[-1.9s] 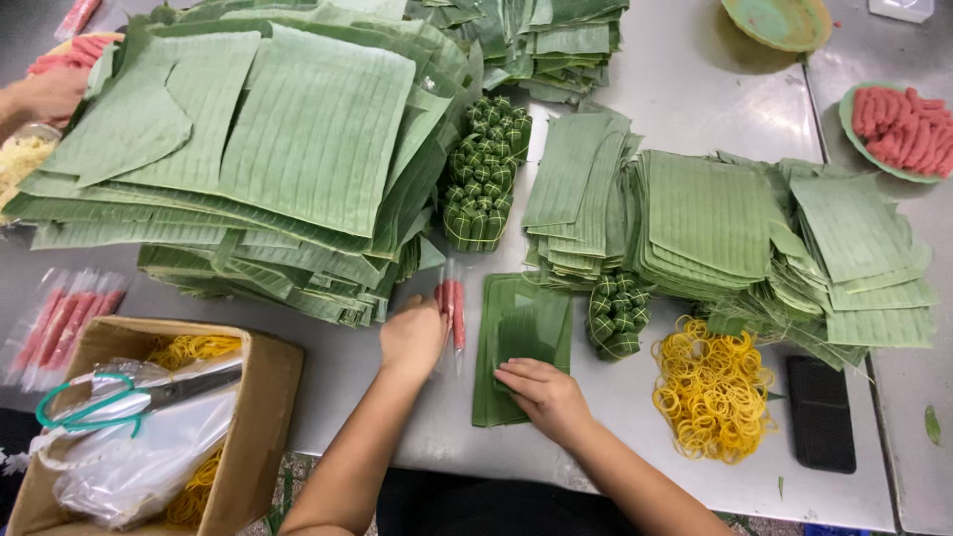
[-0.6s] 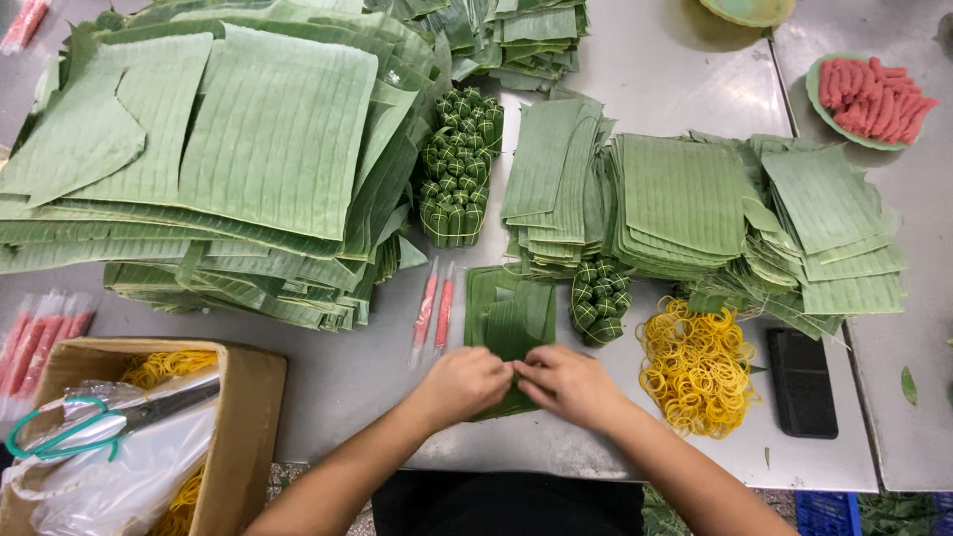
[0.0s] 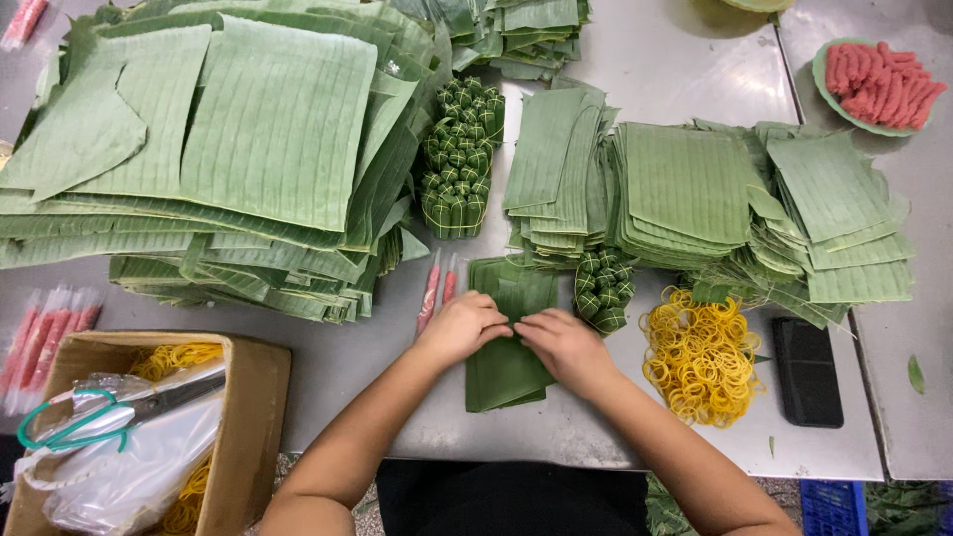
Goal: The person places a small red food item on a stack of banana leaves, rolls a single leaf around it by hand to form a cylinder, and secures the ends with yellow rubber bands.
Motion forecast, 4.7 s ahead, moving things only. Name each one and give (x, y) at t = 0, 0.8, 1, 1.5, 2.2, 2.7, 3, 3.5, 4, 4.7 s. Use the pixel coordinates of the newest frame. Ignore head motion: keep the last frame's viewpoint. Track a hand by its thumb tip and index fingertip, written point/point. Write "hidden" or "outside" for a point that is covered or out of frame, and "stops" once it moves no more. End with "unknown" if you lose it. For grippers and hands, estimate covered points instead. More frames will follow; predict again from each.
banana leaf wrapper: (511, 320) (511, 352) (515, 353) (515, 334) (514, 348) (511, 319) (512, 338) (517, 356) (548, 356) (556, 378)
left hand: (508, 334)/(502, 323) (492, 402)/(485, 394) (495, 381)/(498, 368) (513, 332)/(510, 322) (511, 362)/(507, 345) (506, 339)/(507, 306) (522, 340)/(515, 309) (532, 359)/(535, 338) (539, 403)/(549, 315) (544, 348)/(579, 405)
right hand: (527, 346)/(518, 325) (535, 385)/(521, 334) (536, 381)/(522, 333) (526, 363)/(524, 332) (522, 367)/(519, 336) (526, 338)/(520, 308) (538, 340)/(536, 296) (537, 415)/(519, 361) (552, 399)/(543, 340) (560, 377)/(558, 359)

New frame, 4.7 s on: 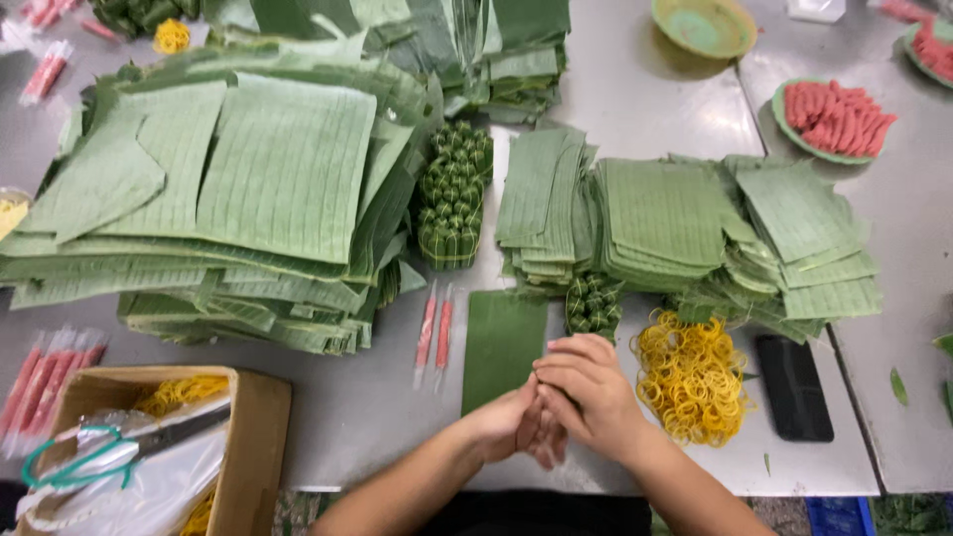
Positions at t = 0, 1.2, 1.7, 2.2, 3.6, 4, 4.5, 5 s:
banana leaf wrapper: (545, 396) (567, 394) (573, 384) (532, 356) (583, 434) (666, 327) hidden hidden
bundle of leaf-wrapped rolls: (593, 305) (593, 305) (593, 305) (593, 305) (593, 305) (593, 305) (587, 317) (602, 323)
yellow rubber band: hidden hidden (610, 369) (536, 369) (587, 437) hidden hidden hidden
left hand: (533, 368)/(571, 423) (568, 438)/(557, 348) (571, 430)/(577, 344) (541, 393)/(518, 313) (561, 480)/(610, 382) (612, 425)/(610, 344) (619, 411)/(599, 375) (616, 367)/(583, 282)
right hand: (548, 394)/(544, 375) (698, 350)/(710, 350) (630, 372)/(624, 365) (566, 424)/(558, 416) (622, 412)/(593, 393) (669, 338)/(697, 301) (596, 348)/(597, 317) (629, 333)/(637, 306)

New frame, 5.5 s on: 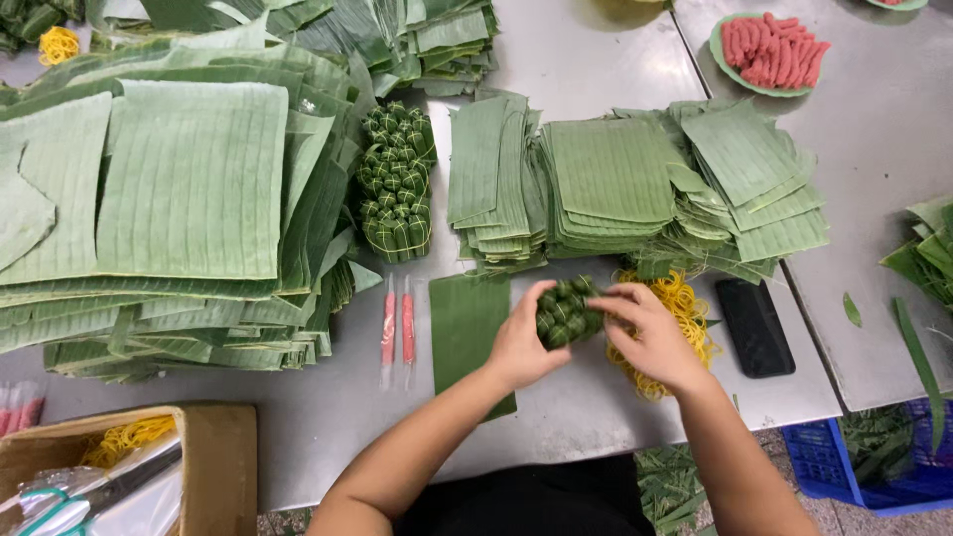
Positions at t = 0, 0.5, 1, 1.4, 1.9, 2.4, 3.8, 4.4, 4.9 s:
bundle of leaf-wrapped rolls: (567, 313) (570, 309) (564, 319) (556, 328) (453, 355) (304, 288) (289, 330) stops
pair of plastic-wrapped red meat sticks: (398, 328) (398, 328) (398, 328) (398, 328) (398, 328) (327, 359) (256, 447) stops
narrow banana leaf piece: hidden hidden hidden hidden (454, 167) (454, 167) (473, 274) (514, 351) (484, 409)
left hand: (569, 354)/(551, 283) (577, 344)/(551, 278) (566, 353)/(553, 288) (561, 362)/(544, 297) (479, 381)/(466, 306) (346, 389)/(335, 364) (475, 312)/(486, 304) (488, 350)/(505, 352) (501, 403)/(497, 394)
right hand: (608, 329)/(590, 304) (593, 337)/(600, 308) (604, 350)/(591, 330) (552, 368)/(575, 278) (465, 392)/(456, 322) (327, 302)/(323, 243) (502, 310)/(506, 312) (519, 344)/(504, 319) (494, 370)/(508, 364)

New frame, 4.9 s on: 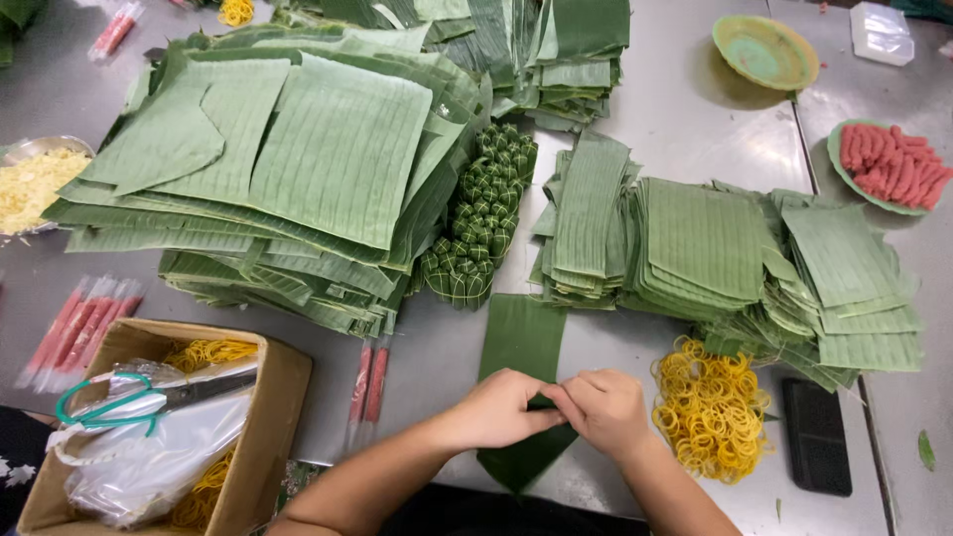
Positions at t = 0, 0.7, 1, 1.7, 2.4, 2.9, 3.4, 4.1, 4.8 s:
bunch of plastic-wrapped red meat sticks: (79, 331) (79, 331) (79, 331) (73, 269) (356, 348) (349, 391) stops
plastic-wrapped red meat stick: hidden hidden hidden hidden hidden (444, 395) (498, 403) (511, 404) hidden
narrow banana leaf piece: (533, 424) (508, 354) (508, 354) (508, 354) (508, 354) (508, 354) (508, 354) (517, 372) (521, 360)
left hand: (555, 421)/(551, 412) (136, 193)/(114, 195) (237, 266)/(193, 214) (137, 303)/(100, 288) (371, 360)/(343, 331) (442, 390)/(442, 381) (466, 387)/(460, 400) (500, 409)/(498, 396) (505, 384)/(504, 372)
right hand: (551, 390)/(565, 388) (529, 450)/(513, 420) (572, 474)/(552, 439) (534, 414)/(515, 385) (509, 393)/(487, 362) (507, 403)/(497, 372) (530, 408)/(536, 420) (521, 424)/(522, 401) (522, 389)/(520, 371)

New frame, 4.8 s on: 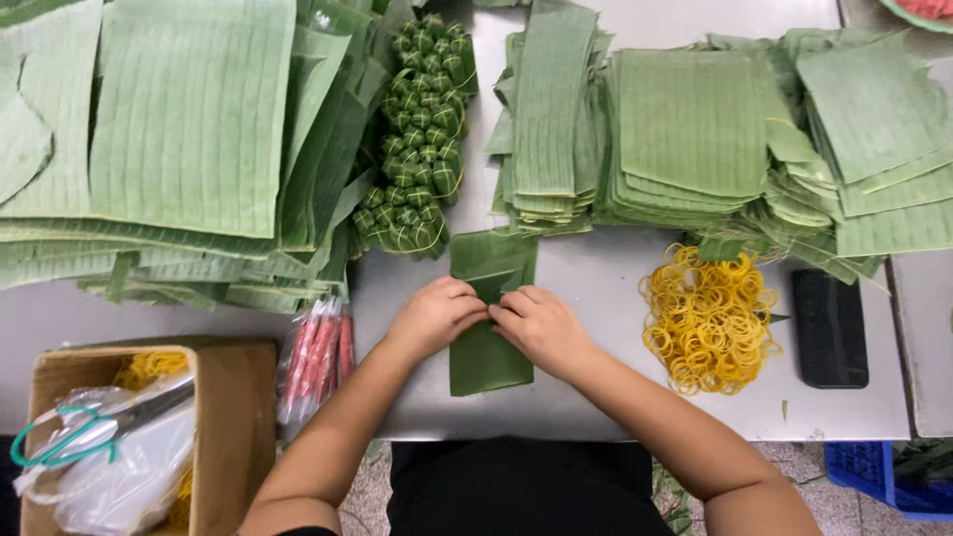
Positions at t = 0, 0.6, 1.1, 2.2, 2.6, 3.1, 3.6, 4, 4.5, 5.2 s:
narrow banana leaf piece: (490, 302) (483, 292) (475, 336) hidden hidden hidden hidden hidden hidden hidden
banana leaf wrapper: (490, 354) (498, 324) (497, 308) (501, 338) (501, 331) (503, 335) (507, 296) (507, 274) (522, 285) (546, 303)
left hand: (482, 325)/(479, 312) (483, 400)/(482, 374) (479, 386)/(474, 381) (491, 345)/(488, 338) (488, 366)/(494, 341) (492, 357)/(494, 338) (494, 322)/(503, 294) (499, 297)/(501, 265) (527, 301)/(532, 264) (533, 356)/(534, 264)
right hand: (498, 330)/(494, 312) (504, 311)/(498, 287) (505, 388)/(492, 335) (508, 352)/(520, 345) (512, 364)/(508, 338) (513, 359)/(509, 332) (516, 325)/(515, 295) (518, 299)/(515, 270) (539, 296)/(542, 260) (543, 351)/(539, 292)

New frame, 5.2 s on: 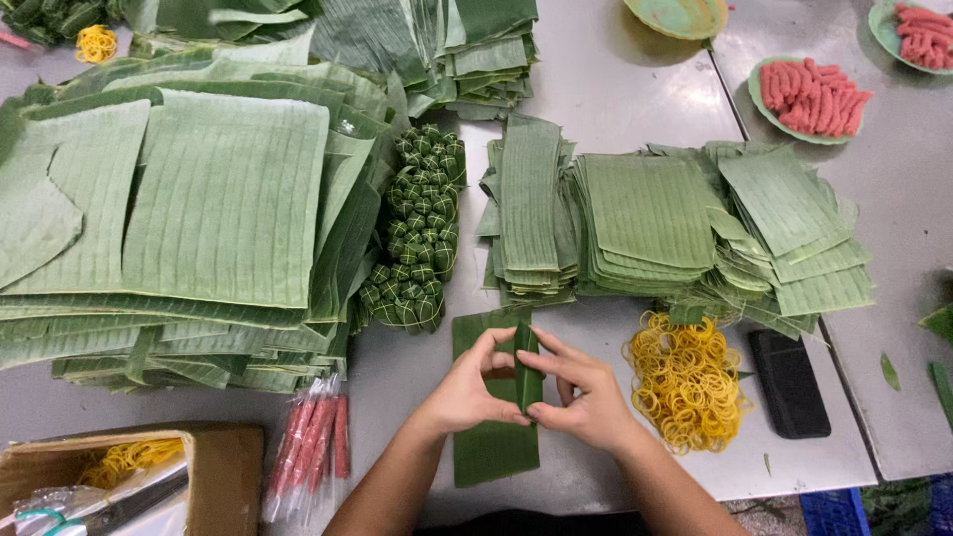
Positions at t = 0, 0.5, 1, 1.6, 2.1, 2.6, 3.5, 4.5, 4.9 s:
banana leaf wrapper: (527, 369) (539, 381) (546, 396) (562, 412) (511, 366) (505, 375) (503, 371) (508, 379) (465, 440)
yellow rubber band: hidden hidden hidden hidden (707, 364) (538, 377) (499, 378) (500, 384) (469, 439)
left hand: (526, 417)/(519, 331) (517, 380)/(547, 367) (533, 447)/(539, 355) (564, 458)/(553, 361) (511, 407)/(507, 328) (483, 408)/(516, 336) (504, 419)/(491, 328) (521, 438)/(500, 337) (459, 505)/(468, 394)
right hand: (535, 411)/(526, 356) (532, 390)/(526, 377) (560, 356)/(549, 349) (571, 373)/(557, 369) (699, 353)/(707, 349) (548, 366)/(538, 372) (514, 426)/(519, 420) (514, 407)/(495, 369) (489, 362)/(484, 371)

